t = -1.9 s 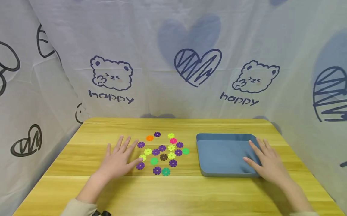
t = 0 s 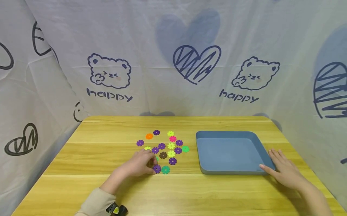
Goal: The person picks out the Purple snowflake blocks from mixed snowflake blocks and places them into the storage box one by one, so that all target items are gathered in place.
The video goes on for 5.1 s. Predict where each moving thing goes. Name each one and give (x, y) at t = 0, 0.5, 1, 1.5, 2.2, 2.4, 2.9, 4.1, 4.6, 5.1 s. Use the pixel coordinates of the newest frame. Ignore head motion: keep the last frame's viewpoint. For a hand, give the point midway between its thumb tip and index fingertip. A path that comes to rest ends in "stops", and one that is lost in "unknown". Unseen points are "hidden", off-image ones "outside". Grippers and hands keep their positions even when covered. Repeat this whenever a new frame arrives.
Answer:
purple snowflake block: (157, 169) (159, 166) (161, 165) (159, 165) (171, 153) (182, 145) (209, 138) (246, 139) (243, 143) (243, 143)
left hand: (156, 166) (153, 164) (161, 162) (159, 163) (168, 150) (178, 143) (206, 135) (239, 138) (238, 142) (237, 139)

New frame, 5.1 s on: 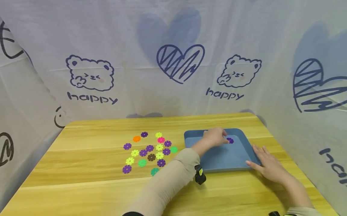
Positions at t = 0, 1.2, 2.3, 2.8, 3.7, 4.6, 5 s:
purple snowflake block: (161, 163) (161, 163) (161, 163) (162, 157) (199, 131) (219, 139) (220, 141)
left hand: (224, 137) (173, 144) (161, 160) (160, 153) (194, 129) (215, 136) (214, 138)

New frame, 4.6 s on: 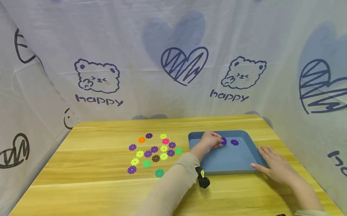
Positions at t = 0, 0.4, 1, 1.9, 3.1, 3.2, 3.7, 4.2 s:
purple snowflake block: (132, 170) (132, 170) (132, 170) (132, 170) (132, 169) (132, 169) (131, 165) (137, 153)
left hand: (219, 138) (219, 140) (217, 137) (171, 144) (132, 166) (133, 166) (131, 162) (135, 150)

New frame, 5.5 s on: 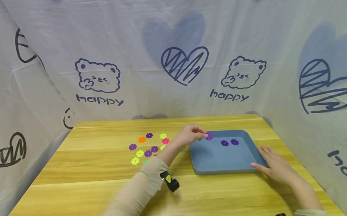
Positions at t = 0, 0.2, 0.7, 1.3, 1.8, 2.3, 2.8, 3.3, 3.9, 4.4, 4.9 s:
purple snowflake block: (209, 136) (213, 136) (210, 141) (213, 143) stops
purple snowflake block: (133, 147) (133, 147) (133, 147) (133, 147) (133, 147) (133, 147) (133, 147) (133, 146) (133, 148) (136, 146) (149, 137)
left hand: (204, 133) (207, 135) (206, 139) (208, 138) (189, 134) (154, 135) (135, 139) (135, 144) (134, 145) (135, 142) (148, 135)

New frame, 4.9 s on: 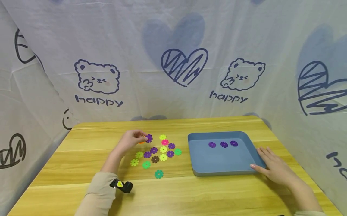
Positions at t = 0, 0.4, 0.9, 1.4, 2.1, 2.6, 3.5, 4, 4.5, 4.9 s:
purple snowflake block: (149, 139) (166, 132) (190, 132) (200, 140) (200, 144) stops
left hand: (148, 136) (165, 130) (187, 130) (194, 137) (195, 140) (195, 140) (165, 135) (150, 147) (149, 152) (148, 152)

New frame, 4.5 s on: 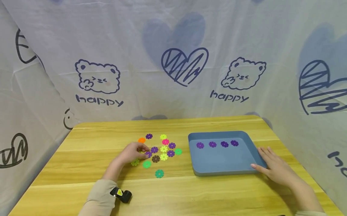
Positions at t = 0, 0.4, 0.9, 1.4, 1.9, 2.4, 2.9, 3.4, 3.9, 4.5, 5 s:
purple snowflake block: (148, 154) (148, 155) (153, 151) (172, 144) (197, 137) (216, 136) (233, 144) (239, 151) (242, 155) stops
left hand: (149, 151) (149, 152) (153, 148) (171, 141) (194, 136) (212, 134) (227, 141) (232, 149) (235, 150) (225, 145) (199, 142)

